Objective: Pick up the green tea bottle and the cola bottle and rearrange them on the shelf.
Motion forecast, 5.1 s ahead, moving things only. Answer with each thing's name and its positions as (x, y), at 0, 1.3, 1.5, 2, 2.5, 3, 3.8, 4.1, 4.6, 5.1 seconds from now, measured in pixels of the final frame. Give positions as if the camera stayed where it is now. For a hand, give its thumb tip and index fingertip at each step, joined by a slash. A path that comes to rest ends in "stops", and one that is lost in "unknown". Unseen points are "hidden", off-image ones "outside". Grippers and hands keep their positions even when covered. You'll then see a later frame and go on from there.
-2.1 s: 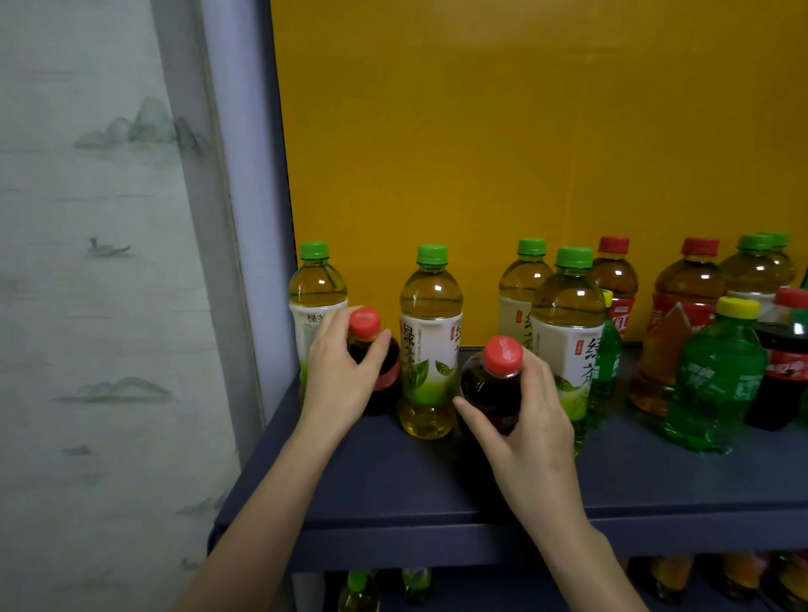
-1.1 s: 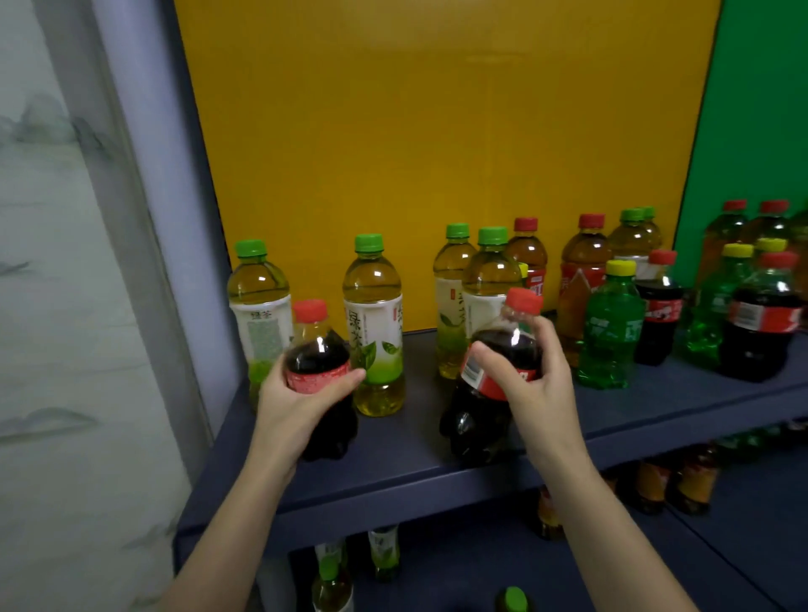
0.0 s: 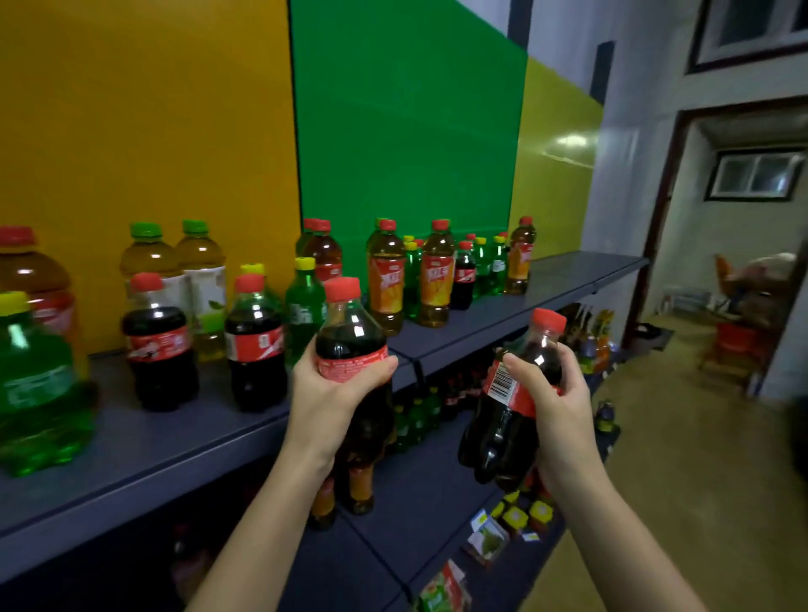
small cola bottle with red cap: (353, 372) (482, 280) (477, 278) stops
small cola bottle with red cap: (515, 399) (493, 280) (490, 276) stops
iced black tea bottle with red cap: (386, 278) (386, 278) (386, 278) (386, 278) (386, 278) (394, 278) (407, 316) (333, 363) (210, 347) (178, 318)
iced black tea bottle with red cap: (437, 274) (437, 274) (437, 274) (437, 274) (437, 274) (436, 273) (435, 289) (381, 314) (339, 298) (313, 304)
left hand: (395, 362)/(372, 332) (500, 275)/(473, 266) (494, 278)/(464, 271) (492, 284)/(477, 274) (409, 281)/(372, 268) (409, 284)/(382, 269) (400, 320)/(362, 313) (340, 365)/(247, 361) (214, 356)/(151, 336) (195, 334)/(92, 316)
right hand: (498, 354)/(523, 343) (488, 269)/(494, 252) (491, 265)/(493, 250) (504, 263)/(495, 243) (446, 279)/(448, 249) (428, 285)/(431, 267) (446, 299)/(406, 283) (386, 330)/(348, 304) (328, 314)/(318, 289) (286, 324)/(315, 283)

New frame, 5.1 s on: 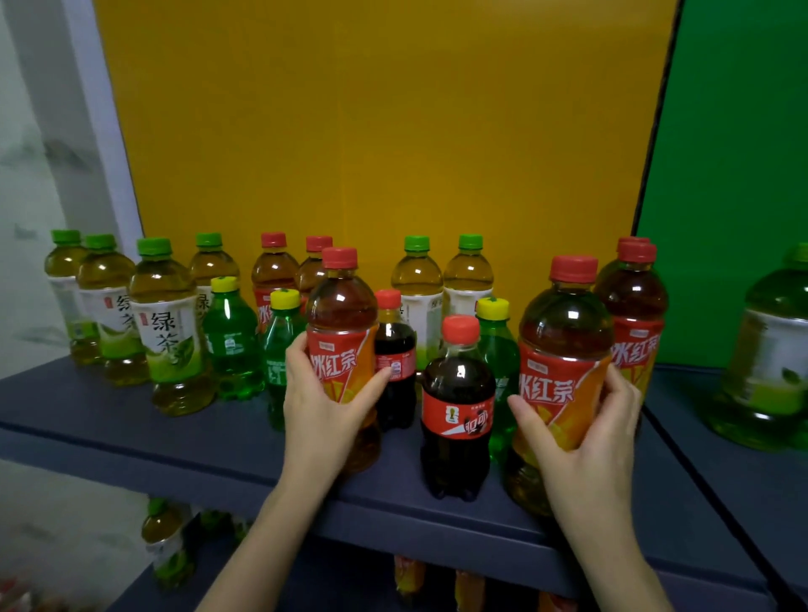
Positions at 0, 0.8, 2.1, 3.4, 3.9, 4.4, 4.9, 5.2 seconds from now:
iced black tea bottle with red cap: (342, 358) (320, 337) stops
small cola bottle with red cap: (393, 358) (393, 358) (398, 360) hidden outside outside outside outside
small cola bottle with red cap: (457, 408) (457, 408) (535, 467) hidden outside outside outside outside
left hand: (392, 372)/(327, 324) (402, 412)/(382, 345) (432, 368)/(375, 338) unknown
right hand: (499, 402)/(583, 349) (399, 418)/(477, 356) (473, 514)/(575, 417) unknown

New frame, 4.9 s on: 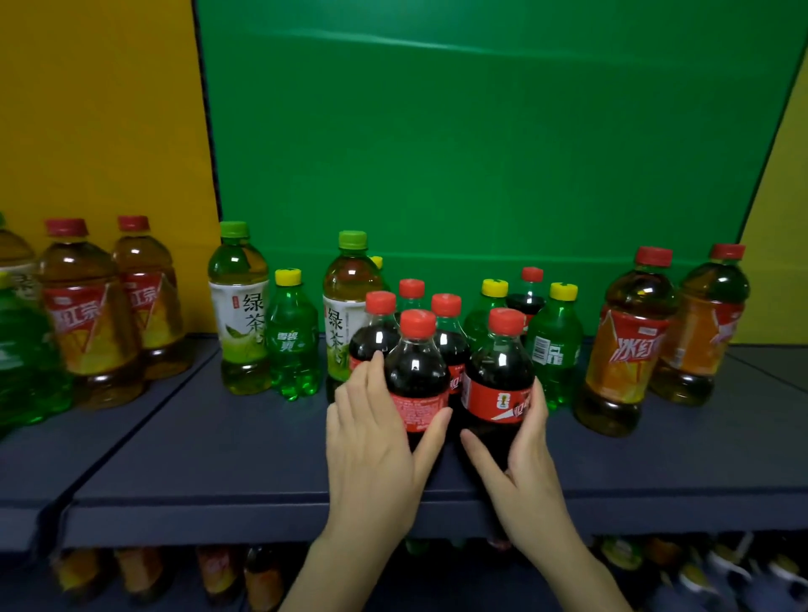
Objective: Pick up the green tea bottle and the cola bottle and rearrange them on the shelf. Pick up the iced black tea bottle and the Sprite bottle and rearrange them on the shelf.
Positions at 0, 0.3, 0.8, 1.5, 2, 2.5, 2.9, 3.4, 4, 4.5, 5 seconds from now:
small cola bottle with red cap: (415, 397) (433, 389) (427, 386) stops
green tea bottle with green cap: (240, 308) (240, 308) (240, 308) (244, 308) (219, 317) (134, 321) outside outside hidden outside outside
green tea bottle with green cap: (350, 318) (350, 318) (350, 318) (340, 316) (327, 326) (281, 339) (192, 369) outside outside outside outside
left hand: (438, 395)/(374, 352) (460, 386)/(392, 348) (276, 340)/(279, 348) (267, 305)/(252, 290) (257, 307)/(226, 285) (182, 315)/(156, 273) outside outside unknown
right hand: (460, 432)/(525, 360) (459, 424)/(511, 355) (413, 345)/(406, 320) (311, 288)/(362, 238) (284, 290)/(342, 249) (232, 297)/(293, 246) (118, 324)/(216, 269) outside outside outside outside

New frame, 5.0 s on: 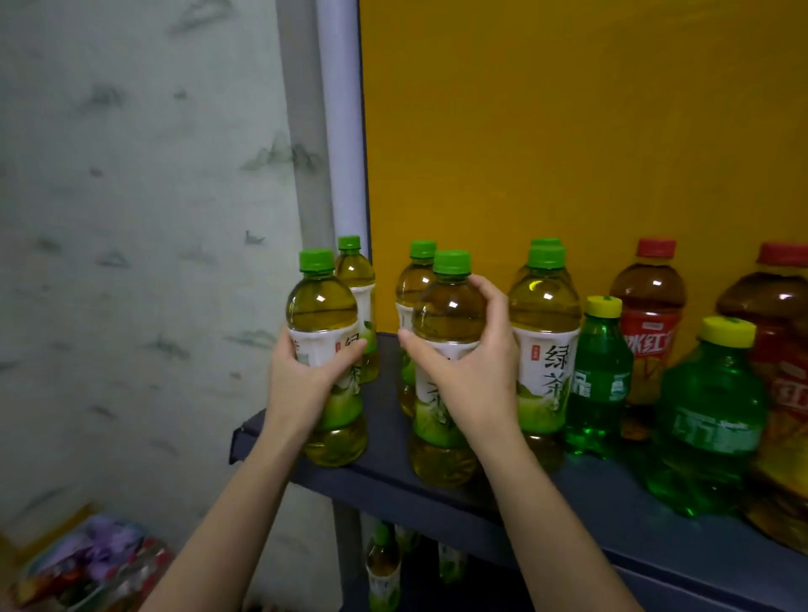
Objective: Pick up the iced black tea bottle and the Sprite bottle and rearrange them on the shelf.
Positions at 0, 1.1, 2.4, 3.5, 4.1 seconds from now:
green tea bottle with green cap: (326, 358) (351, 331) (351, 331) hidden hidden
green tea bottle with green cap: (446, 368) (430, 345) (430, 345) hidden hidden
small Sprite bottle with yellow cap: (707, 416) (707, 416) (793, 505) hidden hidden
left hand: (376, 344)/(330, 311) (460, 386)/(470, 373) (645, 398)/(576, 354) unknown
right hand: (398, 334)/(462, 270) (643, 444)/(670, 385) (720, 507)/(766, 453) unknown

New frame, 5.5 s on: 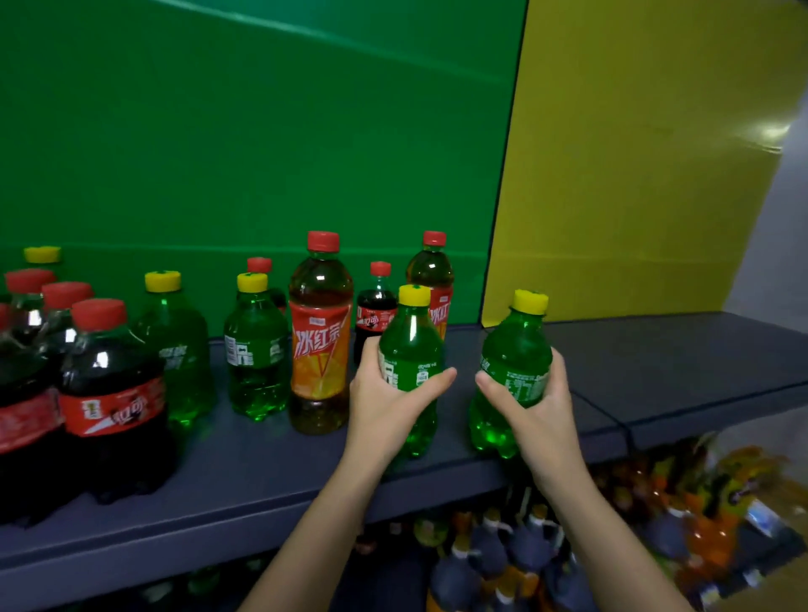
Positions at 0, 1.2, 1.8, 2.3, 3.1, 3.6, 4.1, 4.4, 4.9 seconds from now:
small Sprite bottle with yellow cap: (511, 375) (463, 356) (463, 356) (463, 356) hidden hidden hidden hidden hidden
iced black tea bottle with red cap: (321, 333) (319, 333) (316, 337) (256, 384) hidden hidden hidden hidden hidden
iced black tea bottle with red cap: (431, 297) (431, 306) (515, 286) (618, 297) outside hidden hidden hidden hidden
left hand: (454, 373)/(416, 338) (358, 349)/(303, 324) (362, 353)/(317, 336) (319, 387)/(270, 363) unknown
right hand: (473, 380)/(511, 336) (432, 311)/(420, 299) (494, 287)/(493, 278) (645, 318)/(578, 285) unknown

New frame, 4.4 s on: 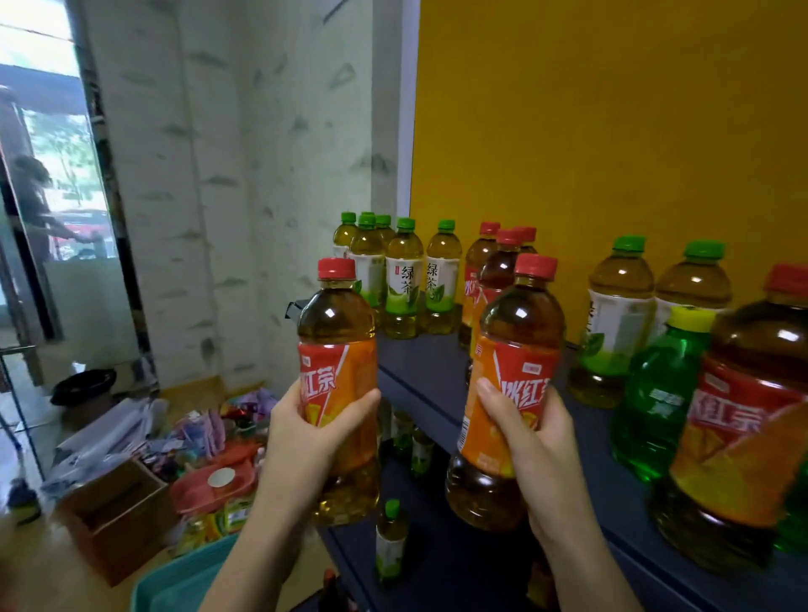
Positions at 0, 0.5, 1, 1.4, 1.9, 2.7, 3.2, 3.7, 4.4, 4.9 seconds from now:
iced black tea bottle with red cap: (340, 391) (401, 295) (451, 300) stops
iced black tea bottle with red cap: (510, 392) (522, 322) (544, 341) stops
green tea bottle with green cap: (614, 322) (614, 322) (614, 322) (614, 322) (614, 322) (614, 322) (614, 306) (614, 289) (622, 71) (484, 78)
green tea bottle with green cap: (689, 303) (689, 303) (689, 303) (689, 303) (689, 303) (689, 303) (669, 325) (678, 309) (789, 17) (658, 16)
left hand: (379, 393)/(353, 370) (419, 305)/(420, 285) (471, 311)/(468, 291) (471, 308)/(458, 286) (471, 239)/(476, 238) (619, 256)/(619, 245) unknown
right hand: (485, 395)/(493, 361) (474, 310)/(510, 298) (485, 324)/(552, 316) (497, 323)/(564, 312) (527, 260)/(546, 242) (710, 221)/(726, 216) (665, 313)/(689, 272) (658, 294)/(684, 279) outside outside

